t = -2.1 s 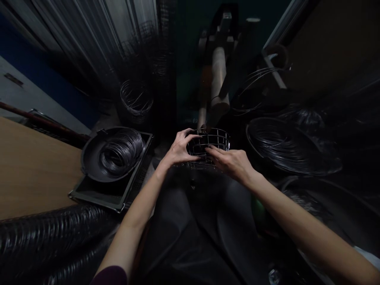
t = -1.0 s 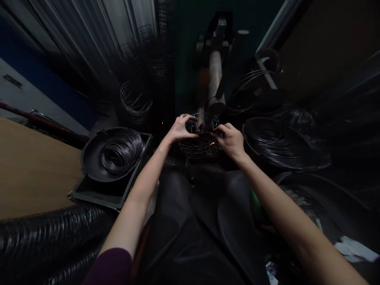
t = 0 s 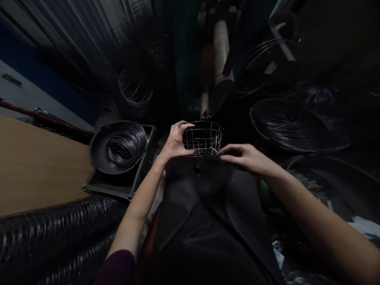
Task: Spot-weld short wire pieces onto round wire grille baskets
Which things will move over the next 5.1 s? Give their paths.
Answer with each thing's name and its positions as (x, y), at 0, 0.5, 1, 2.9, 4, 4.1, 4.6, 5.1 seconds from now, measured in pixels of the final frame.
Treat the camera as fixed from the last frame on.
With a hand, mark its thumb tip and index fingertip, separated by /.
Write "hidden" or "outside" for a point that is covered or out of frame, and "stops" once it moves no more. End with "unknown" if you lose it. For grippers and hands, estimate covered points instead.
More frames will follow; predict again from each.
round wire grille basket: (202, 139) (211, 138) (210, 132) (202, 120) (201, 132) (206, 135) (215, 142) (213, 135)
short wire piece: (215, 151) (209, 139) hidden hidden hidden hidden hidden hidden
short wire piece: hidden hidden hidden hidden (310, 175) (304, 163) (217, 142) (212, 133)
left hand: (193, 150)/(192, 127) (201, 147)/(202, 129) (201, 141)/(202, 122) (190, 135)/(178, 109) (187, 141)/(175, 120) (193, 147)/(181, 123) (207, 154)/(207, 137) (208, 144)/(205, 125)
right hand: (219, 155)/(216, 152) (216, 147)/(209, 142) (216, 137)/(210, 135) (270, 185)/(276, 188) (305, 171)/(306, 173) (305, 162)/(301, 160) (215, 152)/(213, 144) (219, 142)/(210, 139)

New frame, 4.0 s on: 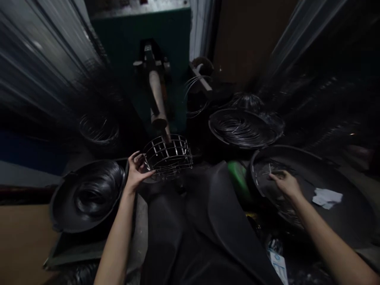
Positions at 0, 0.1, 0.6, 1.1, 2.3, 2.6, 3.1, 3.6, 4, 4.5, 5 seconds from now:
round wire grille basket: (167, 156) (170, 159) (179, 164) (176, 158) (169, 148) (167, 146) (163, 160) (171, 165) (173, 159) (171, 159) (169, 153)
short wire piece: (270, 169) (257, 162) (181, 164) (176, 156) hidden hidden hidden hidden hidden hidden hidden
left hand: (156, 170)/(140, 151) (161, 174)/(145, 154) (176, 178)/(171, 161) (174, 168)/(167, 151) (167, 149)/(157, 133) (164, 153)/(152, 132) (157, 172)/(141, 152) (166, 176)/(161, 159) (170, 170)/(164, 152) (169, 164)/(164, 147) (166, 155)/(158, 139)
right hand: (263, 166)/(267, 167) (255, 161)/(256, 158) (182, 174)/(179, 166) (183, 163)/(176, 161) (177, 143)/(177, 141) (188, 138)/(189, 141) (205, 185)/(202, 176) (176, 173)/(169, 164) (181, 164)/(172, 159) (180, 158)/(172, 154) (178, 148)/(178, 147)

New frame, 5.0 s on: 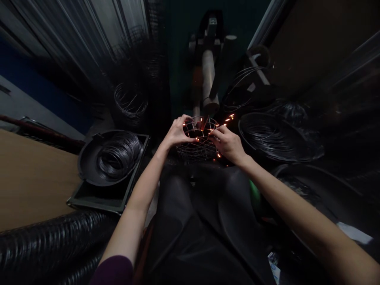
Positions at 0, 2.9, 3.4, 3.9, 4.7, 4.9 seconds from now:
round wire grille basket: hidden hidden hidden (208, 181) (212, 188) (212, 188)
large wire ring: hidden hidden hidden hidden (253, 119) (233, 177)

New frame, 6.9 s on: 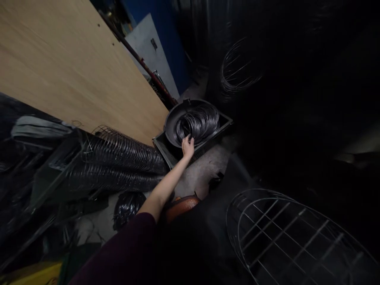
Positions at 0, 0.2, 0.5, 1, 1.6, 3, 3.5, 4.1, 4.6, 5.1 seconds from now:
round wire grille basket: (300, 245) (300, 245) (300, 245) (297, 251) (282, 236) (308, 250) (297, 238) (281, 235) (305, 246) (268, 217)
thin wire ring: hidden hidden (188, 127) (161, 121) (290, 249) hidden hidden hidden hidden hidden
left hand: (193, 139)/(191, 134) (192, 133)/(190, 129) (182, 129)/(182, 131) (154, 129)/(158, 125) (285, 201)/(287, 192) (277, 195)/(286, 191) (278, 194)/(288, 189) (281, 199)/(301, 200) (282, 200)/(294, 199) (294, 194)/(299, 185)

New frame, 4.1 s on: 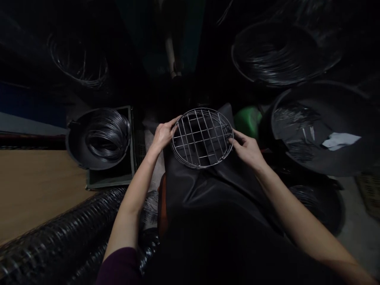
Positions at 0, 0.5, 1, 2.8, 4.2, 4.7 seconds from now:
round wire grille basket: (202, 138) (210, 130) (191, 137) (189, 130) (189, 106) (188, 95)
short wire piece: hidden hidden hidden (312, 120) (184, 100) (180, 85)
left hand: (178, 123)/(183, 115) (181, 124)/(183, 117) (173, 115)/(174, 110) (192, 140)/(185, 110) (178, 120)/(173, 90) (175, 107)/(169, 77)
right hand: (227, 136)/(226, 126) (220, 162)/(230, 142) (247, 143)/(246, 130) (317, 119)/(322, 115) (192, 110)/(184, 107) (187, 96)/(180, 95)

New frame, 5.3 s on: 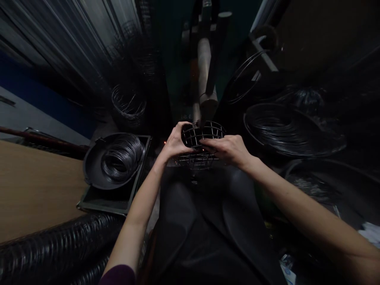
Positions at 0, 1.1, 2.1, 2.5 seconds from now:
round wire grille basket: (201, 144) (196, 129) (202, 151) (203, 149)
left hand: (196, 150)/(190, 125) (183, 144)/(170, 124) (195, 161)/(195, 143) (196, 160)/(196, 141)
right hand: (205, 144)/(200, 140) (258, 173)/(248, 175) (208, 162)/(200, 153) (211, 158)/(202, 151)

